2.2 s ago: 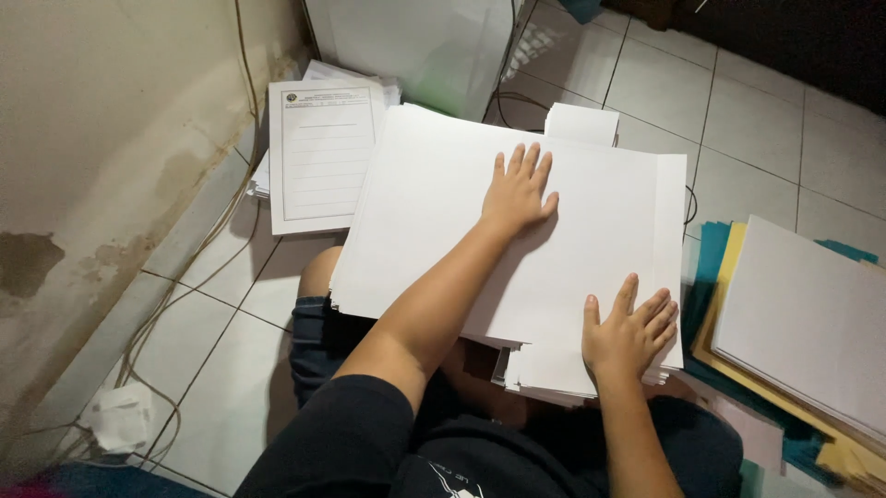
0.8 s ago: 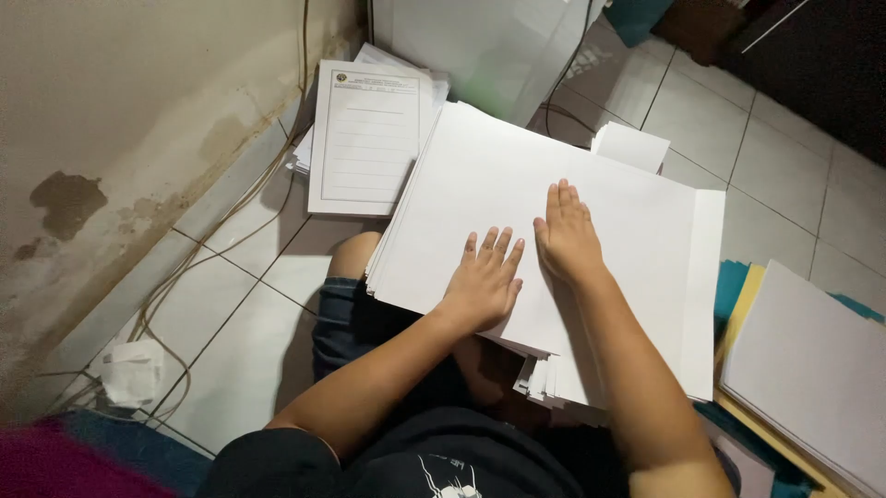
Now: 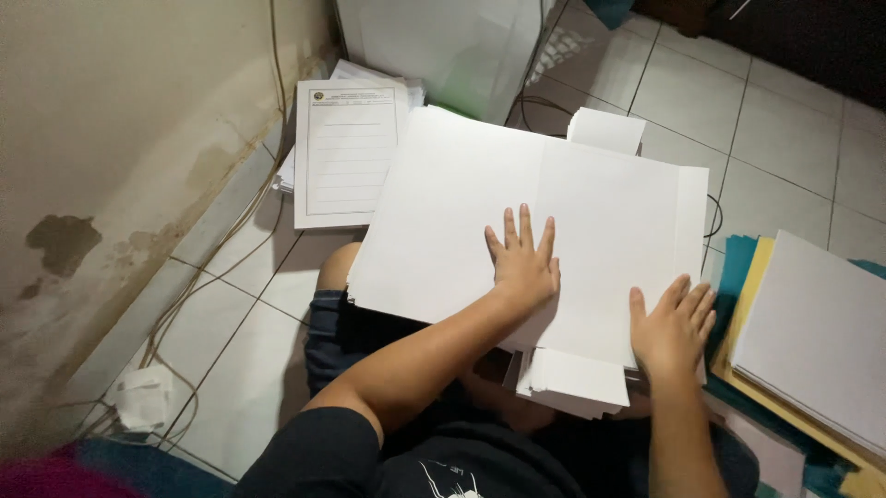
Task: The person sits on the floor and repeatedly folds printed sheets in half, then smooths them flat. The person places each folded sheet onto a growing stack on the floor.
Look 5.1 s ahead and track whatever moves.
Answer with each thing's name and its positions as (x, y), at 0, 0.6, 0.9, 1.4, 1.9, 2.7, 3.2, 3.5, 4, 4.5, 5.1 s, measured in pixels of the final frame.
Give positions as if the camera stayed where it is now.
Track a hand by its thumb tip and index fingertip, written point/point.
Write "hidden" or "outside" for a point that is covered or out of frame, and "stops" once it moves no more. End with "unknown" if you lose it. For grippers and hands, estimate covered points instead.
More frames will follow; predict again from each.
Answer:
white printed paper folder: (349, 152) (349, 152) (349, 152) (349, 152) (349, 152) (355, 150) (355, 155) (355, 157) (505, 149) (655, 272) (667, 276)
left hand: (556, 260)/(546, 222) (610, 185)/(607, 149) (566, 236)/(566, 202) (521, 260)/(523, 227) (507, 266)/(514, 232) (319, 242)/(317, 229) (310, 234)/(312, 229) (329, 215)/(329, 221) (391, 285)/(392, 259) (570, 293)/(575, 261) (581, 315)/(583, 263)
right hand: (634, 291)/(684, 277) (602, 339)/(660, 313) (612, 318)/(667, 298) (540, 207)/(561, 181) (525, 192)/(540, 164) (385, 231)/(382, 217) (385, 255)/(390, 215) (373, 236)/(373, 218) (555, 235)/(551, 208) (710, 338)/(733, 311) (720, 346)/(739, 317)

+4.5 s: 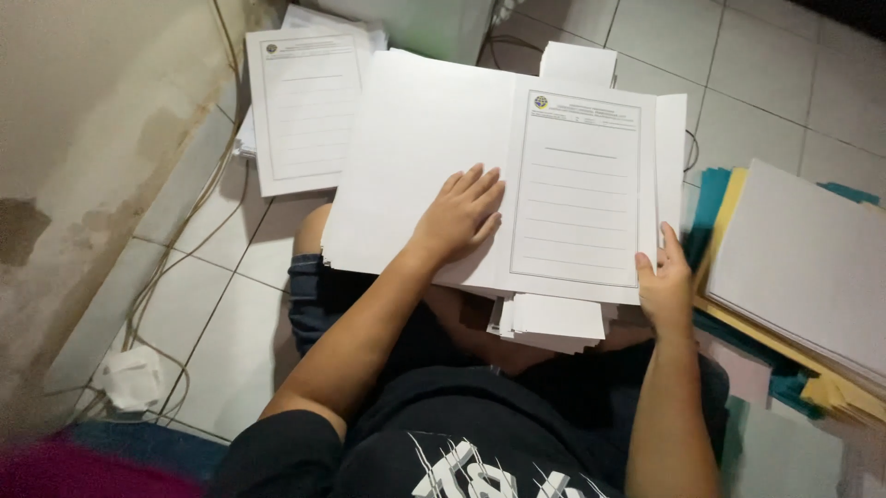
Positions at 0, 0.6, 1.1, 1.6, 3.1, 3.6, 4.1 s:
white printed paper folder: (579, 188) (589, 190) (583, 187) (576, 190) (510, 161) stops
left hand: (500, 218)/(504, 186) (512, 238)/(513, 187) (511, 239)/(514, 197) (511, 243)/(510, 199) (504, 132)/(512, 104) (500, 133)/(501, 108) (530, 132)/(525, 102)
right hand: (642, 253)/(663, 225) (649, 258)/(667, 230) (646, 250)/(663, 235) (641, 253)/(666, 229) (494, 236)/(497, 197) (506, 122)/(518, 90) (502, 256)/(516, 216)

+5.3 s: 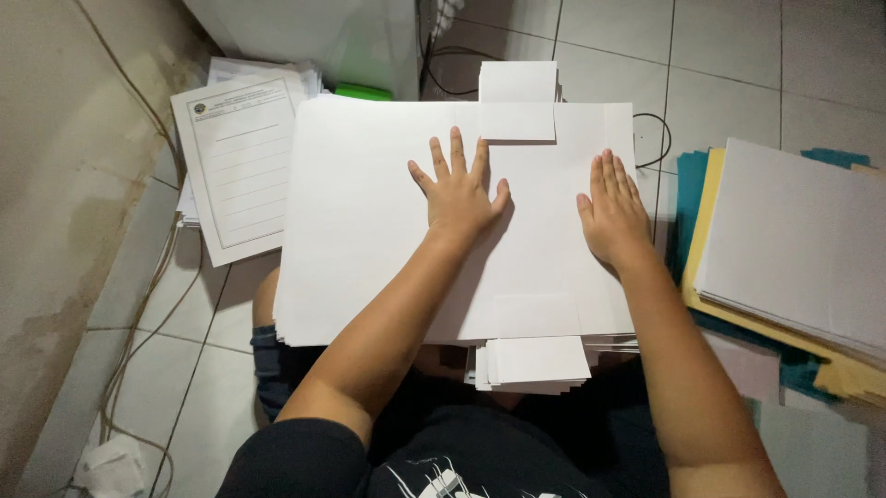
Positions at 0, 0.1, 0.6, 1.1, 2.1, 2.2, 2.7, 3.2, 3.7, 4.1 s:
white printed paper folder: (464, 221) (464, 221) (464, 221) (442, 234) (463, 235) stops
left hand: (504, 184)/(483, 143) (500, 183)/(478, 142) (495, 190)/(475, 147) (501, 197)/(484, 151) (465, 190)/(460, 148) (464, 189)/(455, 146) (459, 188)/(453, 148) (479, 206)/(470, 170) (486, 224)/(469, 185) (484, 149)/(465, 116)
right hand: (583, 197)/(599, 164) (578, 234)/(590, 199) (512, 338)/(528, 288) (532, 359)/(527, 352) (497, 124)/(540, 100) (489, 123)/(525, 98) (538, 136)/(577, 111) (530, 292)/(591, 261) (530, 299)/(589, 266) (532, 305)/(592, 271)

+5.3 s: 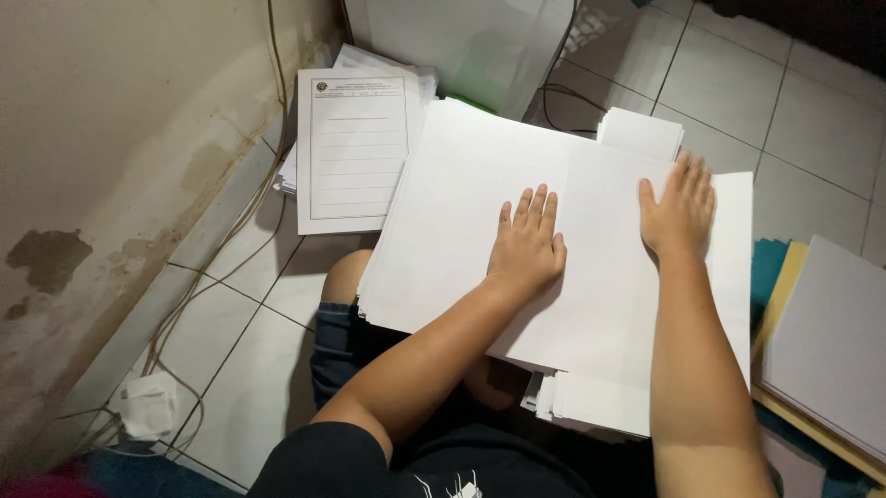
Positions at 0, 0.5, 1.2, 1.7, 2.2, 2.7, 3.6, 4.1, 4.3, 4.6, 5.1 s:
white printed paper folder: (357, 149) (357, 149) (355, 184) (353, 187) (350, 186) (356, 185) (689, 358) (671, 339) (679, 347) stops
left hand: (558, 237)/(552, 198) (558, 248)/(572, 213) (315, 268)/(308, 254) (282, 284)/(287, 266) (283, 279)/(289, 268) (311, 248)/(303, 247) (579, 370)/(583, 339) (580, 387)/(589, 341) (586, 402)/(593, 342) (590, 407)/(595, 345) (591, 409)/(598, 344)
right hand: (640, 182)/(684, 157) (539, 348)/(564, 300) (369, 282)/(384, 241) (377, 271)/(376, 244) (364, 271)/(366, 253) (359, 271)/(365, 256) (753, 461)/(786, 426) (749, 432)/(769, 412) (771, 441)/(787, 424) (770, 439)/(784, 421) (763, 446)/(779, 429)

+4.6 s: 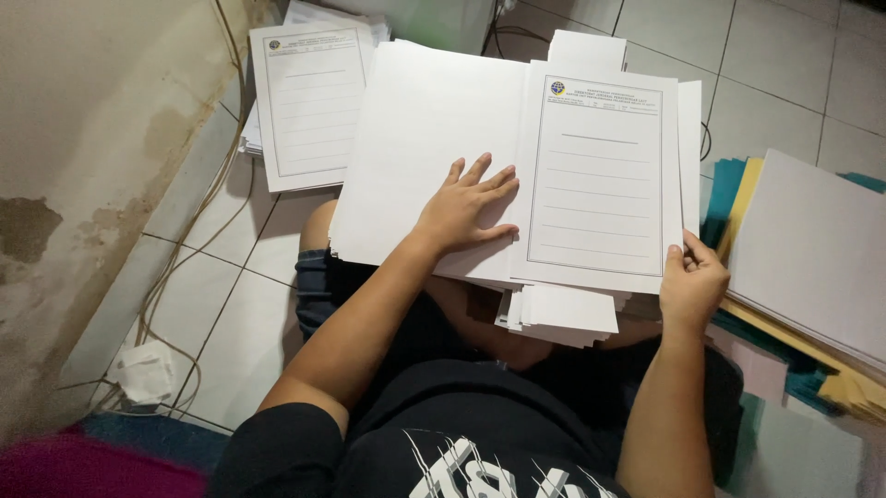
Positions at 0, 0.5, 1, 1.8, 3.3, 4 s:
white printed paper folder: (598, 176) (595, 179) (589, 184) (599, 171) (501, 172) (506, 169)
left hand: (516, 231)/(518, 181) (518, 233)/(521, 180) (516, 234)/(521, 181) (512, 226)/(520, 179) (528, 142)/(527, 108) (546, 154)/(527, 105)
right hand: (677, 247)/(688, 231) (671, 253)/(683, 237) (667, 251)/(681, 237) (644, 233)/(659, 194) (565, 229)/(607, 205) (630, 225)/(651, 196)

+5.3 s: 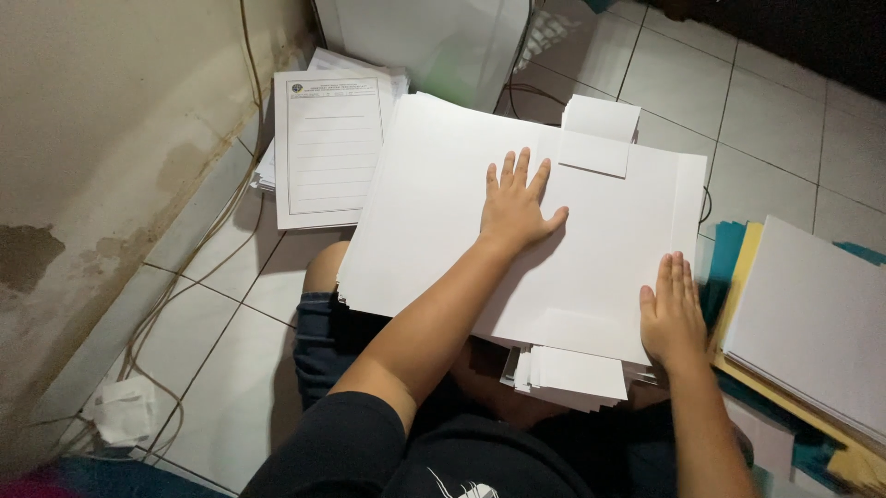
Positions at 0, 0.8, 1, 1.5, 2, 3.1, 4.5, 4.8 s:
left hand: (566, 211)/(546, 162) (563, 210)/(547, 161) (565, 211)/(549, 164) (565, 210)/(548, 166) (561, 208)/(545, 164) (535, 196)/(533, 162) stops
right hand: (647, 286)/(669, 255) (643, 203)/(666, 175) (630, 271)/(629, 241) (611, 316)/(614, 310) (602, 309)/(608, 335) (557, 211)/(596, 197) (626, 178)/(663, 162) (634, 287)/(684, 266)

